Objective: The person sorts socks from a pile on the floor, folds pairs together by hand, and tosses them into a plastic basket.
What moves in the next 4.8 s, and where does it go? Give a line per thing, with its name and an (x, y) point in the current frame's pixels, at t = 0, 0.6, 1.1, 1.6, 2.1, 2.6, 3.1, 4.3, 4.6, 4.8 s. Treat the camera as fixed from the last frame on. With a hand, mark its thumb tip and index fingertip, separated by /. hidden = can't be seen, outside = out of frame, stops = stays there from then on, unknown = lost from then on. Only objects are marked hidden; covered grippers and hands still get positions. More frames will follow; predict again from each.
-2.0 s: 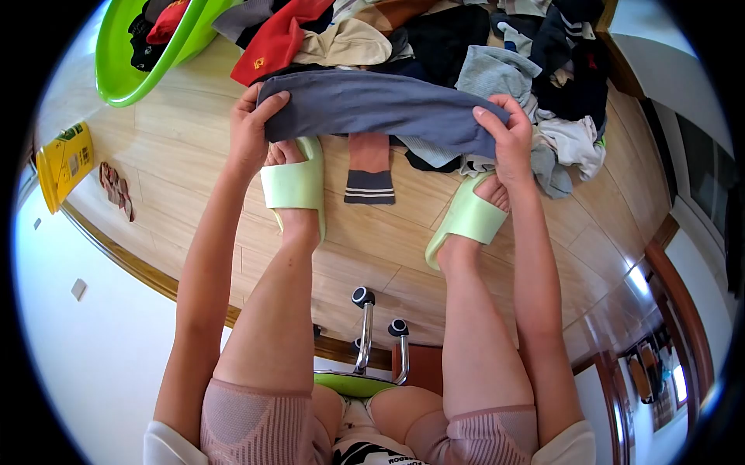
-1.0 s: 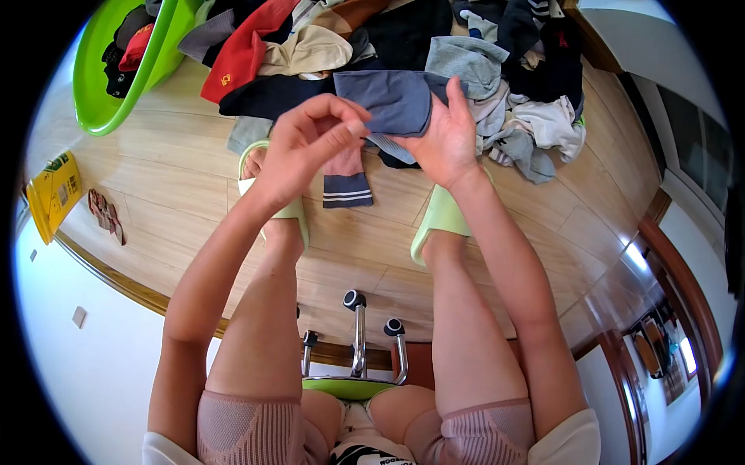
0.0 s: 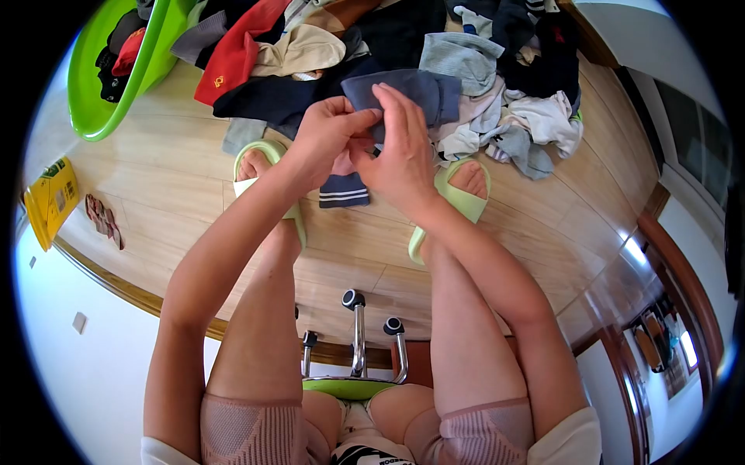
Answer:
gray-blue sock pair: (402, 95) (341, 150) (342, 153) (352, 146) (340, 137) (336, 138) (329, 135) (358, 171) (354, 180) (350, 160)
left hand: (376, 113)/(367, 117) (342, 141)/(350, 143) (325, 139)/(347, 132) (331, 136)/(348, 116) (311, 118)/(337, 124) (334, 139)/(344, 137) (342, 135)/(345, 136) (357, 171)/(371, 156) (368, 154)/(357, 151) (330, 127)/(327, 129)
right hand: (362, 137)/(379, 88) (332, 208)/(312, 183) (348, 153)/(352, 136) (351, 156)/(356, 129) (367, 153)/(349, 129) (345, 141)/(351, 133) (342, 138)/(346, 125) (383, 110)/(366, 128) (359, 156)/(349, 134) (356, 158)/(347, 122)

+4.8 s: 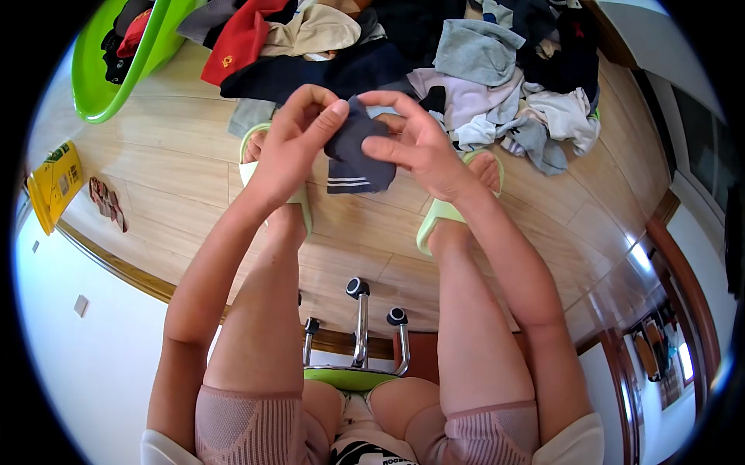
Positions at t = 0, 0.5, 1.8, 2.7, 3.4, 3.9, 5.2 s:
gray-blue sock pair: (361, 145) (382, 142) (353, 135) outside outside outside hidden
black-navy long sock: (317, 72) (317, 72) (317, 72) (317, 72) (338, 82) (327, 81) (372, 99)
left hand: (342, 109)/(339, 111) (341, 140)/(348, 116) (328, 119)/(326, 115) unknown
right hand: (369, 141)/(360, 104) (375, 120)/(362, 94) (346, 124)/(355, 101) (376, 84)/(373, 41) (376, 106)/(380, 41) (369, 106)/(380, 36) (462, 89)/(474, 77)

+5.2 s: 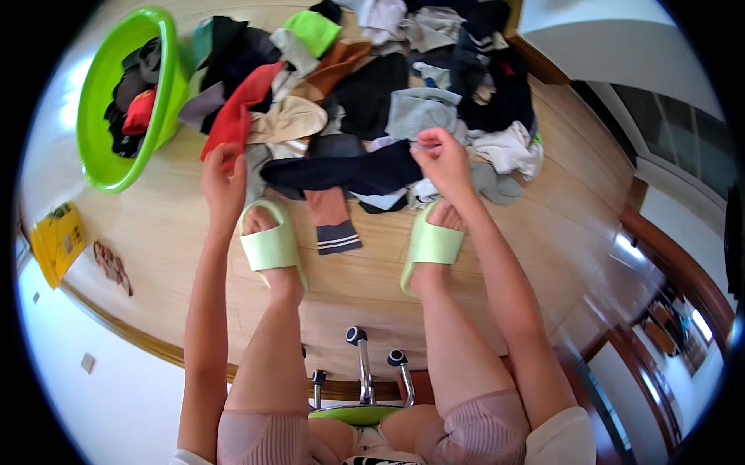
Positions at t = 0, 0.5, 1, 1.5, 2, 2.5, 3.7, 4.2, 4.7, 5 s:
black-navy long sock: (343, 173) (358, 177) stops
red sock with gold emblem: (236, 113) (279, 117) (286, 104) (266, 127) (270, 125) (291, 111) stops
navy blue sock: outside outside outside outside outside (339, 17) (307, 171) (301, 181) (273, 187) (270, 179)
left hand: (240, 156)/(235, 146) (275, 154)/(288, 128) (274, 115)/(271, 90) (334, 143)/(339, 83) (336, 142)/(341, 83) (313, 100)/(294, 62) (299, 175)/(295, 163) (268, 188)/(262, 185) (240, 187)/(244, 185) (238, 184)/(238, 178)
right hand: (413, 151)/(422, 139) (392, 148)/(393, 139) (378, 132)/(378, 117) (406, 85)/(415, 62) (422, 13)/(424, 2) (336, 55)/(325, 53) (334, 153)/(336, 137) (363, 117)/(380, 114) (357, 143)/(366, 138) (359, 122)/(374, 116)

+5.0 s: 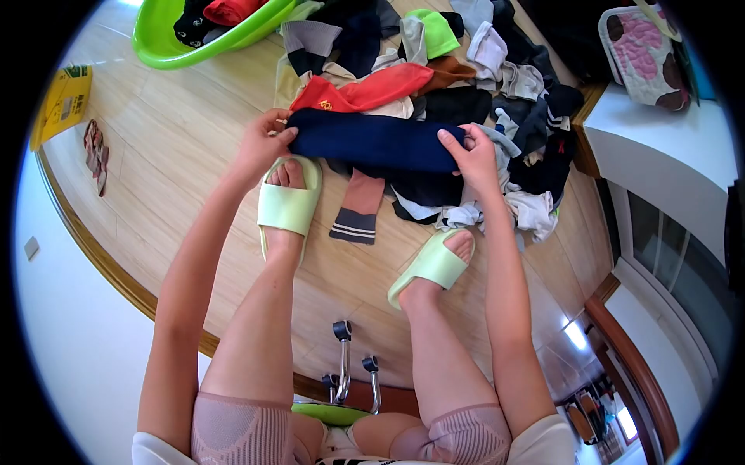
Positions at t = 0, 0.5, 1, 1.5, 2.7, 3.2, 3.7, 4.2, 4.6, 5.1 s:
navy blue sock: (375, 141) (410, 162) (410, 162) (410, 162) (410, 162) (410, 162) (410, 162) (410, 162) hidden hidden
navy blue sock: (360, 42) (359, 40) (421, 77) (429, 103) (380, 142) (381, 141) (374, 142) (375, 141) (375, 146) (379, 140)
left hand: (295, 129)/(296, 123) (350, 55)/(335, 49) (416, 141)/(434, 129) (382, 125)/(386, 101) (295, 124)/(296, 125) (307, 135)/(304, 135) (293, 131)/(291, 132) (284, 126)/(286, 125) (284, 134)/(292, 127) (305, 131)/(297, 121)
right hand: (442, 133)/(452, 134) (412, 102)/(415, 98) (442, 98)/(434, 85) (471, 105)/(471, 90) (451, 163)/(450, 140) (445, 150)/(452, 136) (453, 140)/(463, 134) (455, 148)/(453, 153) (457, 152)/(453, 145) (452, 149)/(458, 143)

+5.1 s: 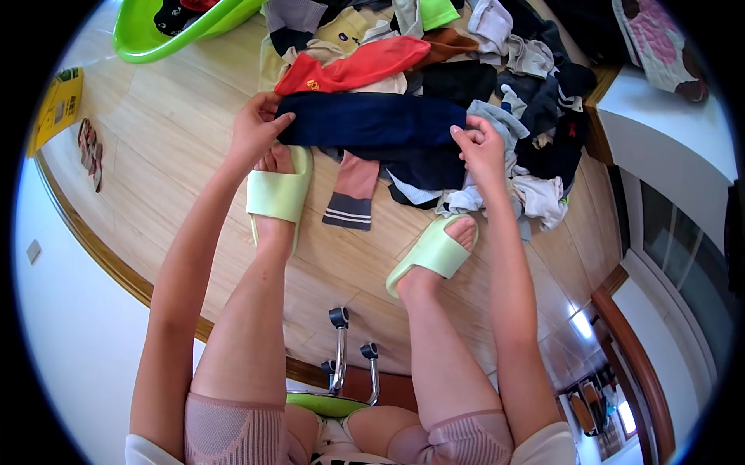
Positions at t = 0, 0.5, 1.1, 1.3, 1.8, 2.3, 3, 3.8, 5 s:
navy blue sock: hidden hidden hidden hidden (344, 132) (349, 127) (376, 128) (400, 141) (360, 207)
navy blue sock: (371, 120) (370, 120) (351, 117) (353, 121) (351, 122) (349, 122) (357, 125) (361, 131) (356, 189)
left hand: (292, 113)/(283, 103) (296, 113)/(286, 108) (252, 121)/(255, 111) (258, 127)/(259, 117) (272, 117)/(272, 112) (263, 117)/(271, 99) (258, 111)/(268, 102) (250, 118)/(264, 106) (252, 197)/(270, 171)
right hand: (453, 128)/(460, 122) (448, 119)/(456, 99) (435, 162)/(434, 150) (437, 172)/(436, 160) (423, 162)/(425, 146) (425, 166)/(428, 160) (427, 175)/(429, 177) (427, 161)/(429, 158) (435, 208)/(439, 190)

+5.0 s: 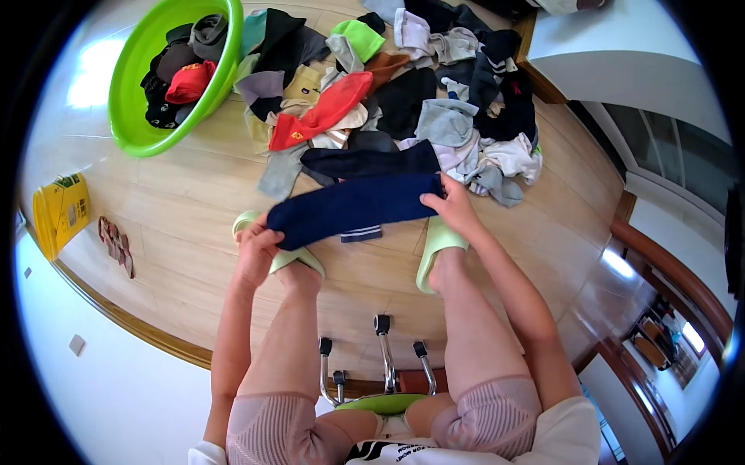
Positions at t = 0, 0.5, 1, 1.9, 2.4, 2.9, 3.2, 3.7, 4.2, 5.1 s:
navy blue sock: (355, 207) (333, 163) (366, 157) (350, 139) (316, 180) (294, 183) (280, 189) (286, 191) (291, 189) (289, 186)
navy blue sock: (355, 203) (333, 161) (366, 155) (349, 137) (315, 177) (293, 181) (279, 187) (285, 190) (290, 187) (288, 185)
left hand: (278, 233)/(286, 210) (268, 175)/(266, 152) (355, 180)/(352, 164) (338, 154)/(327, 150) (287, 165)/(281, 149) (282, 174)/(293, 171) (260, 174)/(282, 171) (263, 178)/(292, 171) (263, 183)/(290, 171) (289, 195)/(297, 182)
right hand: (422, 197)/(422, 183) (387, 158)/(390, 151) (387, 157)/(390, 150) (347, 151)/(352, 140) (314, 177)/(313, 156) (300, 184)/(292, 158) (291, 201)/(277, 172) (285, 201)/(289, 193) (294, 197)/(300, 189) (295, 199)/(287, 189)

